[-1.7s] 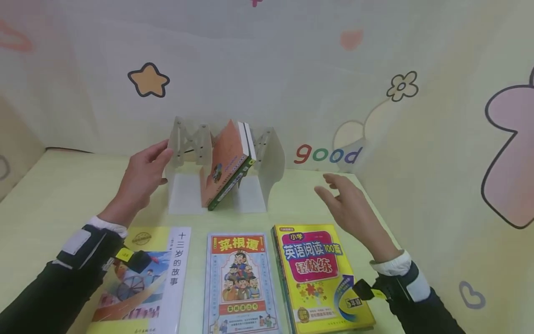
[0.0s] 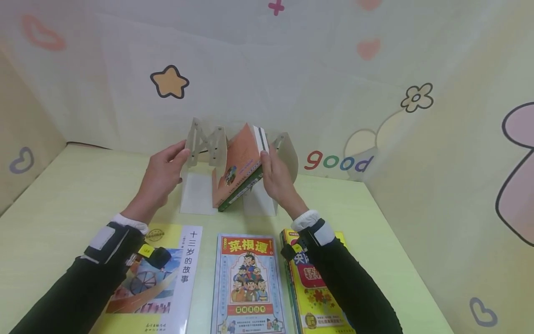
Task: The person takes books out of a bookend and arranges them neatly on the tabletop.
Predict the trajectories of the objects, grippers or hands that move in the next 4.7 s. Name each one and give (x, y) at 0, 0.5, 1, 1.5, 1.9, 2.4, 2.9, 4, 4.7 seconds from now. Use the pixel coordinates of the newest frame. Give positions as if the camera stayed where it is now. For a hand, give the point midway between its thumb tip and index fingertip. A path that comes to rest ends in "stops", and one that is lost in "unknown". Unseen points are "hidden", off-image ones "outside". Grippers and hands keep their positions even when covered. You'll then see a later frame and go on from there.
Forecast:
green Diary of a Wimpy Kid book: (248, 179) (255, 178) (258, 188) (261, 203) (271, 210) (292, 216) (297, 229) (281, 256) (266, 251)
left hand: (197, 146) (197, 146) (197, 145) (198, 145) (197, 145) (198, 145) (199, 148) (236, 203) (279, 279)
right hand: (266, 149) (270, 170) (276, 196) (273, 215) (290, 217) (315, 222) (324, 231) (313, 249) (300, 246)

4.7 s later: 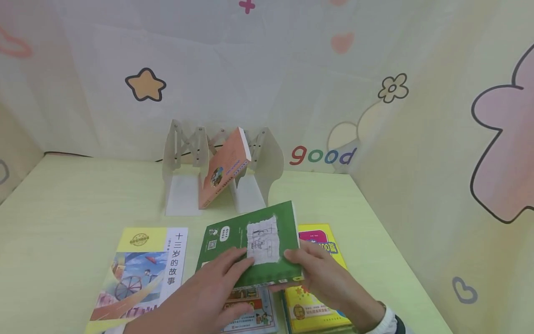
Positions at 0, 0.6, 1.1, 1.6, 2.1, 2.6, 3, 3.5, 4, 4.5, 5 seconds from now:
green Diary of a Wimpy Kid book: (249, 247) (243, 246) (237, 240) (251, 234) (227, 223) (182, 223) (144, 226) (126, 245) (124, 254) (130, 264) (143, 268)
left hand: (261, 273) (261, 279) (255, 261) (243, 240) (211, 217) (163, 204) (131, 204) (118, 216) (118, 226) (129, 236) (141, 244)
right hand: (281, 240) (275, 235) (276, 226) (286, 222) (301, 202) (313, 176) (314, 169) (306, 160) (288, 153) (282, 150) (281, 151)

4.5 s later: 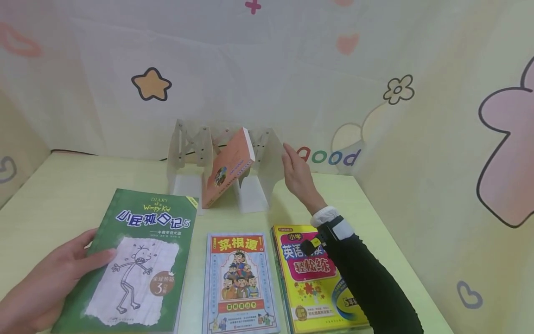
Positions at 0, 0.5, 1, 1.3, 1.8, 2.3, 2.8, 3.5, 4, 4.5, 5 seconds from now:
green Diary of a Wimpy Kid book: (133, 262) (146, 267) (153, 274) (152, 276) (147, 277) (144, 277) (143, 278) (171, 285) stops
peach-pink illustrated paperback book: (229, 168) (229, 168) (229, 168) (229, 168) (229, 168) (229, 168) (229, 168) (229, 168) (229, 168) (240, 156) (240, 155)
left hand: (133, 234) (144, 242) (149, 248) (149, 251) (137, 254) (133, 258) (133, 258) (170, 187) (232, 159) (258, 148) (257, 150)

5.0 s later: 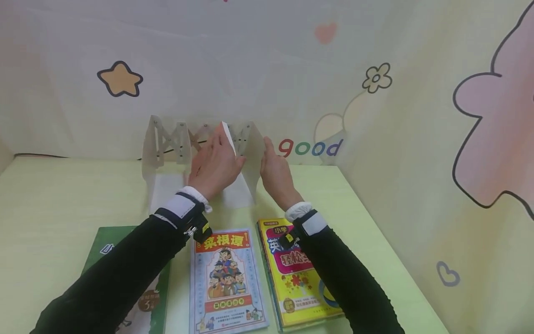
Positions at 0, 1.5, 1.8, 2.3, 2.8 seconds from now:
peach-pink illustrated paperback book: (216, 151) (208, 156) (209, 159) (196, 167) (169, 177)
left hand: (238, 145) (219, 150) (220, 148) (197, 145) (160, 147)

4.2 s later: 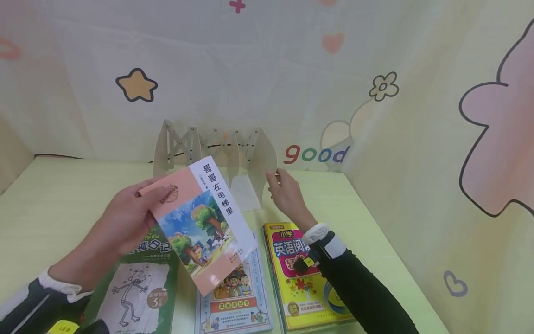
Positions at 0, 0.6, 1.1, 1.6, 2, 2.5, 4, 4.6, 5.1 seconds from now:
peach-pink illustrated paperback book: (199, 225) (206, 235) (210, 242) (214, 245) (216, 250) (220, 253) (184, 266) (153, 267) (116, 272)
left hand: (182, 180) (191, 184) (194, 189) (199, 192) (202, 196) (208, 201) (183, 236) (153, 234) (118, 238)
right hand: (272, 172) (257, 199) (241, 212) (237, 223) (235, 231) (241, 230) (210, 247) (217, 233) (261, 183)

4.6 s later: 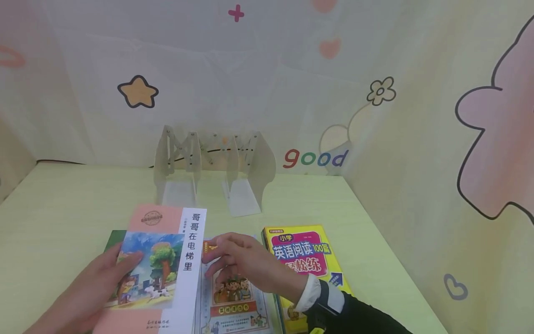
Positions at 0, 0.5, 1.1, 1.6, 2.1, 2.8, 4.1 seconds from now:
peach-pink illustrated paperback book: (154, 271) (116, 277) (107, 280) hidden hidden (130, 279) (129, 283)
left hand: (154, 238) (119, 242) (109, 243) unknown
right hand: (217, 237) (260, 187) (276, 154) (274, 153) (274, 154) (274, 154) (274, 160)

